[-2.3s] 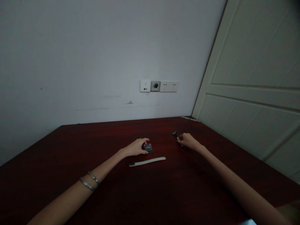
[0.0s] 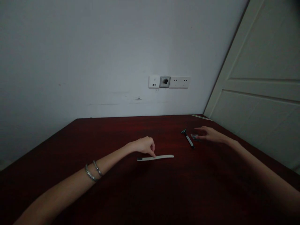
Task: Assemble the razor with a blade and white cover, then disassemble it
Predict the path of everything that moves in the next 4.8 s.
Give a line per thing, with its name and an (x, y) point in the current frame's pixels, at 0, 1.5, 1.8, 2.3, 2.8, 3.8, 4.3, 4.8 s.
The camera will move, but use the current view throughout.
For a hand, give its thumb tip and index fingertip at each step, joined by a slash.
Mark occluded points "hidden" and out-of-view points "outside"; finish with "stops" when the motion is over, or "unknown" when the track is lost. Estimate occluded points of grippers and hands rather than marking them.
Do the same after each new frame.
white toothbrush with dark bristles: (156, 157) (166, 152) (170, 147) (209, 140) (207, 140) stops
left hand: (155, 158)/(153, 155) (160, 152)/(161, 151) (165, 147)/(166, 145) (153, 128)/(154, 129) (149, 127)/(150, 129) (141, 131)/(141, 133) stops
right hand: (196, 137)/(193, 130) (170, 152)/(171, 153) (174, 151)/(174, 152) (210, 143)/(213, 146) (210, 143)/(214, 146) (207, 141)/(208, 141) (207, 141)/(207, 144) (180, 131)/(180, 132)

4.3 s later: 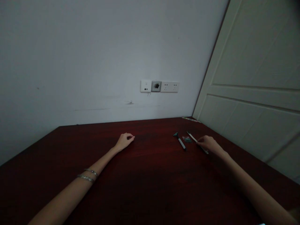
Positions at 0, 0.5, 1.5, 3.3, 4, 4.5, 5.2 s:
black and silver razor handle: (181, 142) (181, 142) (181, 142) (169, 135) (147, 136) (131, 150) (127, 154)
white toothbrush with dark bristles: (198, 142) (202, 153) stops
dark razor blade head: (175, 134) (175, 134) (175, 134) (164, 126) (142, 126) (133, 136) (129, 141)
left hand: (134, 137)/(135, 139) (133, 137)/(134, 139) (132, 140)/(134, 137) (135, 137)/(137, 136) (148, 132)/(148, 138) (133, 145)/(132, 147) (129, 149)/(126, 151)
right hand: (197, 143)/(198, 145) (173, 135)/(172, 135) (151, 138)/(150, 135) (168, 135)/(170, 138) (147, 137)/(149, 138) (152, 130)/(156, 136) (158, 136)/(162, 141)

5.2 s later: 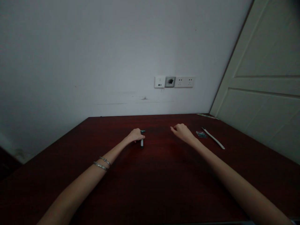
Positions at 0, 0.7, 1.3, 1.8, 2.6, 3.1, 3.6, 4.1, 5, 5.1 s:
clear case with green blade cartridge: (201, 134) (201, 134) (201, 134) (179, 129) (162, 135) (155, 138) stops
white toothbrush with dark bristles: (214, 138) (214, 138) (214, 138) (214, 138) (214, 138) (214, 138) (214, 138) (209, 137) (166, 139) (167, 140)
left hand: (143, 138)/(140, 140) (147, 125)/(141, 131) (144, 114)/(141, 119) (152, 125)/(151, 122) (160, 142)/(159, 134) (154, 144)/(153, 137) (153, 136)/(153, 129) (150, 129)/(150, 127) (156, 131)/(158, 132) (155, 131)/(157, 131)
right hand: (171, 127)/(174, 133) (196, 130)/(196, 126) (202, 136)/(198, 129) (180, 133)/(178, 120) (165, 142)/(161, 126) (194, 132)/(194, 123) (212, 140)/(216, 142) (209, 140)/(211, 142) (167, 143)/(169, 146) (167, 144)/(168, 146)

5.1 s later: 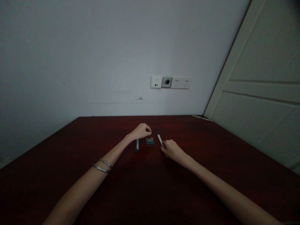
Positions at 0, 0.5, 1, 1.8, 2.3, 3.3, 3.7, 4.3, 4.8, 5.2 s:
black and silver razor handle: (138, 144) (138, 144) (138, 144) (138, 142) (150, 137) (156, 137) (156, 137) (155, 141) stops
white toothbrush with dark bristles: (162, 144) (162, 147) (165, 163) stops
dark razor blade head: (139, 135) (139, 135) (139, 135) (140, 131) (151, 123) (156, 123) (158, 123) (152, 129) (152, 129) (150, 132)
left hand: (151, 133)/(152, 133) (145, 129)/(146, 129) (137, 136)/(137, 138) (139, 139)/(137, 141) (153, 132)/(148, 139) (154, 130)/(150, 139) (142, 119)/(146, 127) (144, 117)/(154, 119) (146, 121)/(157, 122) (147, 122)/(158, 123)
right hand: (162, 147)/(163, 150) (161, 148)/(163, 150) (161, 134)/(161, 136) (160, 133)/(160, 133) (153, 128)/(150, 130) (155, 127)/(154, 128) (155, 127)/(155, 129) (152, 127)/(150, 135) (153, 127)/(153, 136) (153, 128)/(153, 136)

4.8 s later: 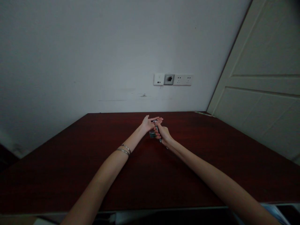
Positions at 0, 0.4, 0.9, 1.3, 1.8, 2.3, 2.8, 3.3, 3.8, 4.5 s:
black and silver razor handle: (158, 131) (158, 130) (159, 128) (159, 129) (159, 129) (159, 120) (154, 121) (150, 121) (149, 124) (148, 125)
white toothbrush with dark bristles: (167, 148) (167, 148) (167, 148) (167, 148) (167, 148) (167, 148) (167, 148) (167, 148) (165, 137) (164, 116)
dark razor blade head: (154, 121) (153, 125) (141, 127) (138, 128) (141, 132) (141, 132) hidden hidden hidden hidden
left hand: (149, 116)/(159, 117) (150, 116)/(160, 118) (138, 117)/(147, 119) (135, 117)/(145, 121) (134, 116)/(142, 120) (151, 121)/(151, 121) (157, 124)/(157, 124) (154, 122)/(152, 124) (153, 127)/(152, 126) (152, 129)/(150, 128)
right hand: (155, 121)/(155, 129) (155, 121)/(155, 129) (158, 119)/(156, 127) (157, 120)/(154, 128) (157, 120)/(153, 127) (157, 116)/(156, 117) (154, 119)/(155, 116) (161, 134)/(164, 132) (161, 135)/(162, 133) (167, 121)/(157, 114)

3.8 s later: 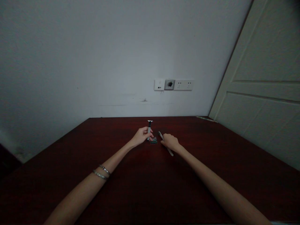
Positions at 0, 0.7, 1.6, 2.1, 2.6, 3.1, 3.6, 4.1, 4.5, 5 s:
white toothbrush with dark bristles: (165, 144) (164, 124) stops
right hand: (162, 142)/(163, 139) (167, 127)/(158, 120) (168, 127)/(160, 121) stops

